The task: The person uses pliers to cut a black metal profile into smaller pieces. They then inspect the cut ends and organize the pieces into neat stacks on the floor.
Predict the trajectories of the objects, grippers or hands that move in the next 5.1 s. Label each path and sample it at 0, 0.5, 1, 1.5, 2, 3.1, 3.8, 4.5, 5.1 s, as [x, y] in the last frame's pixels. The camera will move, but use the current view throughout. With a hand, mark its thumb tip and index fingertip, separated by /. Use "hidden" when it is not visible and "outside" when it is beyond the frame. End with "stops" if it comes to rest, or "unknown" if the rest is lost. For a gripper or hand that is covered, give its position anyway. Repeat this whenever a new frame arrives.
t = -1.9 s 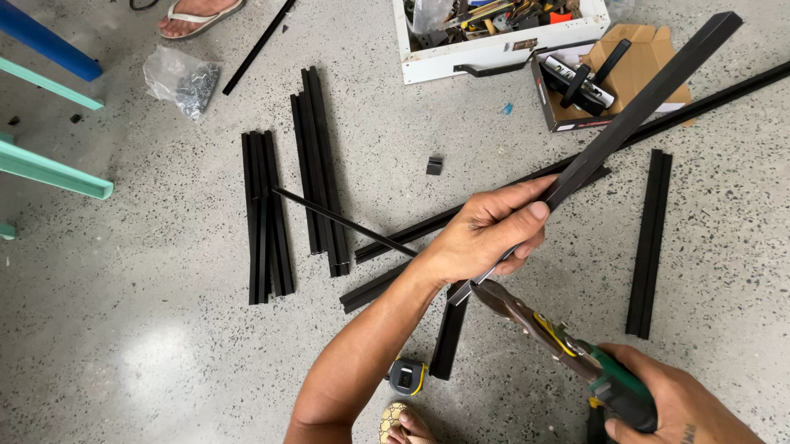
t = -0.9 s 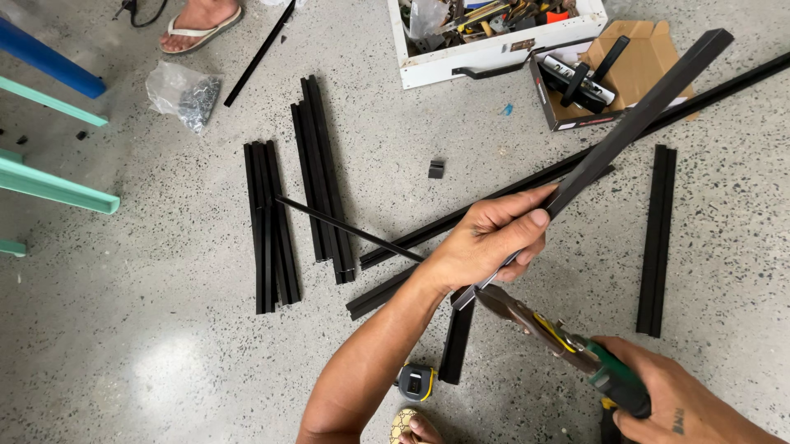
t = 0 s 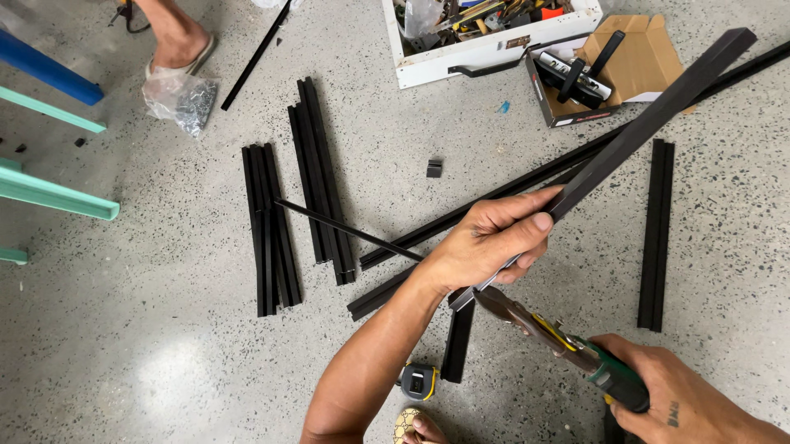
green-handled metal snips: [562, 343] [560, 344] [562, 338] [562, 325] [569, 316] [580, 315] [577, 304] [591, 239] [566, 289]
short narrow black metal strip: [606, 163] [609, 170] [601, 158] [442, 135] [385, 133] [559, 194] [476, 177] [396, 160] [464, 155]
small black metal offcut: hidden hidden hidden hidden hidden hidden hidden [542, 137] [491, 163]
left hand: [543, 220]/[569, 193] [549, 225]/[575, 195] [546, 217]/[570, 183] [446, 150]/[453, 143] [419, 155]/[408, 143] [540, 228]/[527, 216] [523, 219]/[517, 210] [397, 148]/[414, 153] [481, 174]/[490, 179]
right hand: [618, 404]/[594, 363] [608, 411]/[595, 373] [605, 404]/[600, 373] [599, 403]/[587, 337] [597, 393]/[587, 340] [608, 385]/[612, 365] [599, 360]/[600, 335] [603, 296]/[582, 267] [622, 368]/[588, 318]

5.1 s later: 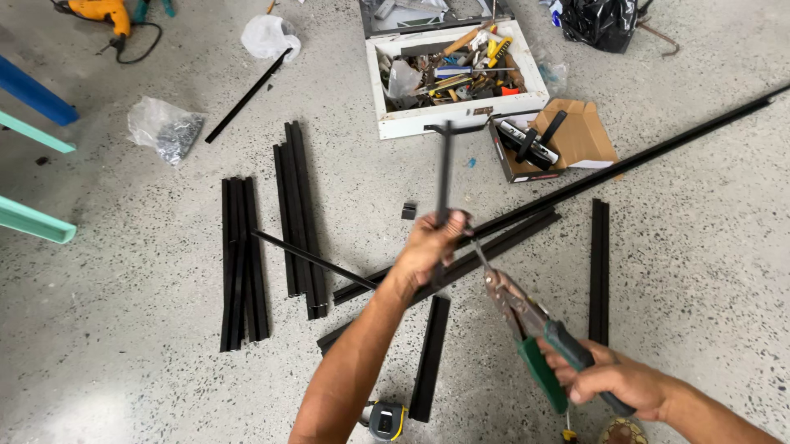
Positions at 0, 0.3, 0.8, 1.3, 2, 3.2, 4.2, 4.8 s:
green-handled metal snips: [528, 318] [540, 378] [518, 355] [537, 362] stops
short narrow black metal strip: [442, 197] [417, 162] [434, 324] [476, 272] [751, 238] [533, 245] [580, 282] [581, 290]
short wide black metal profile: [430, 358] [430, 358] [429, 353] [472, 313] [542, 273] [537, 251] [574, 282] [578, 290]
small black metal offcut: [465, 207] [447, 214] [416, 228] stops
left hand: [457, 214]/[463, 219] [427, 203]/[404, 179] [444, 360]/[418, 318] [478, 312]/[471, 308] [535, 274]/[532, 256] [509, 217]/[515, 202] [589, 284]/[581, 261] [585, 286]/[578, 271]
right hand: [578, 391]/[547, 348] [581, 437]/[579, 423] [500, 392]/[547, 369] [493, 318]/[495, 302] [757, 231]/[759, 233] [585, 301]/[580, 274] [588, 302]/[599, 282] [591, 310]/[599, 293]

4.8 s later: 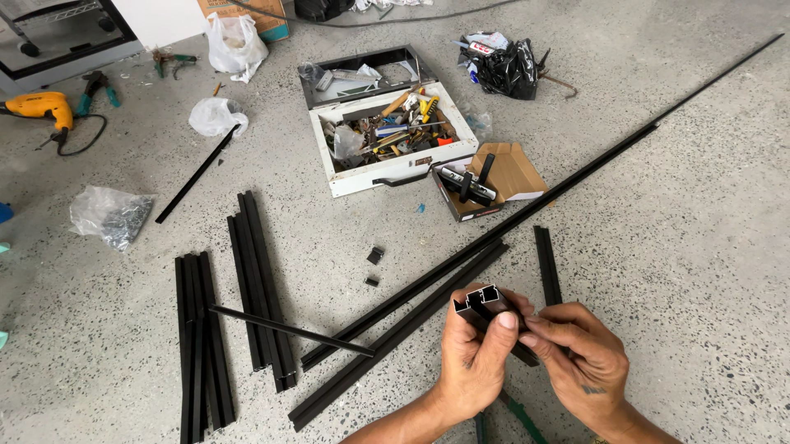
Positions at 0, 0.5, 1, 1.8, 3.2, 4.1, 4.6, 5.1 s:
short narrow black metal strip: [511, 319] [507, 319] [508, 319] [508, 324] [511, 324] [500, 323] [473, 315] [452, 309]
short wide black metal profile: [488, 324] [484, 320] [484, 320] [485, 323] [493, 319] [494, 321] [473, 311] [461, 302]
left hand: [508, 316]/[502, 303] [502, 311]/[503, 302] [504, 310]/[503, 304] [504, 312]/[505, 306] [507, 331]/[501, 312] [515, 337]/[502, 317] [512, 336]/[500, 310] [464, 327]/[449, 303]
right hand: [527, 335]/[529, 319] [524, 338]/[525, 320] [524, 336]/[526, 318] [524, 341]/[525, 323] [520, 340]/[531, 324] [528, 332]/[536, 313] [534, 325]/[542, 307] [556, 328]/[560, 296]

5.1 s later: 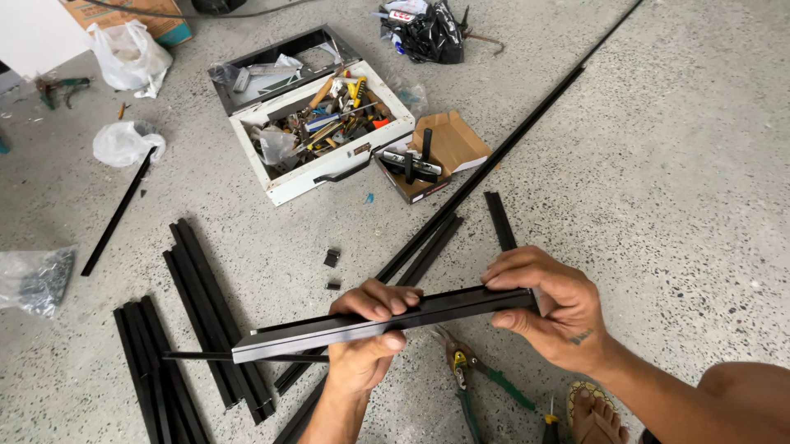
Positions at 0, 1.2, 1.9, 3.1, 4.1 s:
short narrow black metal strip: [385, 327] [444, 302] [480, 323] [491, 331] [453, 300]
short wide black metal profile: [394, 317] [451, 300] [485, 321] [496, 329] [451, 311]
left hand: [401, 344]/[382, 320] [486, 356]/[481, 343] [484, 330]/[471, 315] [494, 336]/[474, 334] [468, 327]/[459, 314]
right hand: [494, 322]/[493, 288] [495, 324]/[502, 309] [485, 335]/[486, 309] [485, 346]/[486, 325] [476, 356]/[477, 326]

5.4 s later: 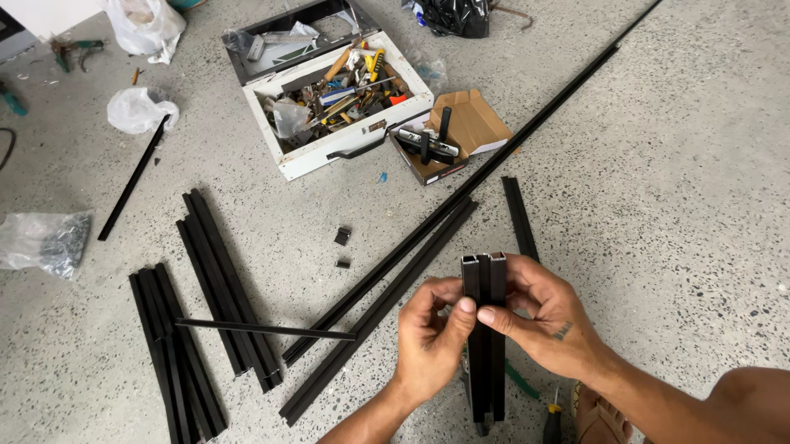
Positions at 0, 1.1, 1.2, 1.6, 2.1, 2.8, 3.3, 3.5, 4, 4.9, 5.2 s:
short narrow black metal strip: [496, 335] [306, 304] [243, 331] [193, 376] [204, 377] stops
short wide black metal profile: [478, 338] [301, 308] [239, 337] [185, 382] [195, 381] stops
long narrow black metal strip: [265, 328] [265, 328] [265, 328] [265, 328] [265, 328] [262, 298] [357, 332] [371, 351] [404, 274] [395, 202] [428, 210]
long wide black metal profile: [523, 234] [523, 234] [523, 234] [523, 234] [523, 234] [523, 234] [523, 234] [526, 249] [521, 223] [404, 212] [418, 204]
left hand: [471, 303]/[470, 290] [300, 323]/[287, 311] [241, 347]/[216, 344] [208, 386]/[178, 403] [209, 381]/[166, 389] [284, 315]/[264, 297] [370, 344]/[348, 323] [387, 355]/[370, 337] [404, 284]/[412, 285] [416, 237]/[414, 241] [446, 252]/[440, 254]
right hand: [484, 313]/[481, 265] [486, 370]/[476, 338] [485, 372]/[467, 352] [492, 382]/[473, 359] [500, 409]/[484, 370] [479, 423]/[462, 387] [531, 321]/[555, 295] [519, 317]/[552, 291] [496, 292]/[511, 291] [440, 341]/[457, 288] [452, 327]/[457, 288]

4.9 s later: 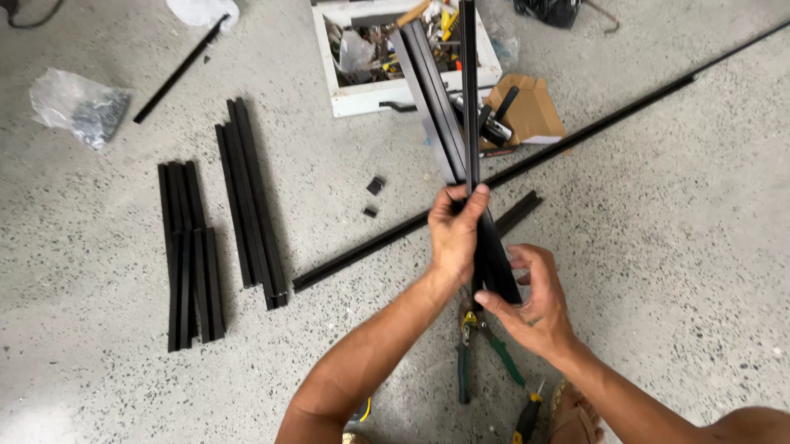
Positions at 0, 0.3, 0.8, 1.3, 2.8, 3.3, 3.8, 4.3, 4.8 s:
long narrow black metal strip: [472, 154] [508, 168] [479, 209] [605, 238] [552, 268] [545, 262] [545, 263] [538, 272] [486, 269]
long wide black metal profile: [459, 173] [476, 169] [463, 210] [451, 193] [527, 262] [518, 261] [517, 262] [518, 277] [473, 269]
left hand: [483, 193]/[477, 197] [514, 213]/[504, 215] [453, 173]/[452, 160] [461, 186]/[469, 172] [553, 255]/[549, 250] [549, 274]/[535, 250] [548, 272]/[538, 253] [558, 234]/[557, 235] [494, 204]/[498, 222]
right hand: [482, 296]/[512, 251] [493, 288]/[512, 251] [516, 306]/[501, 276] [647, 267]/[606, 231] [557, 248]/[574, 214] [548, 257]/[561, 223] [548, 261]/[560, 226] [564, 230]/[557, 218] [530, 257]/[528, 240]

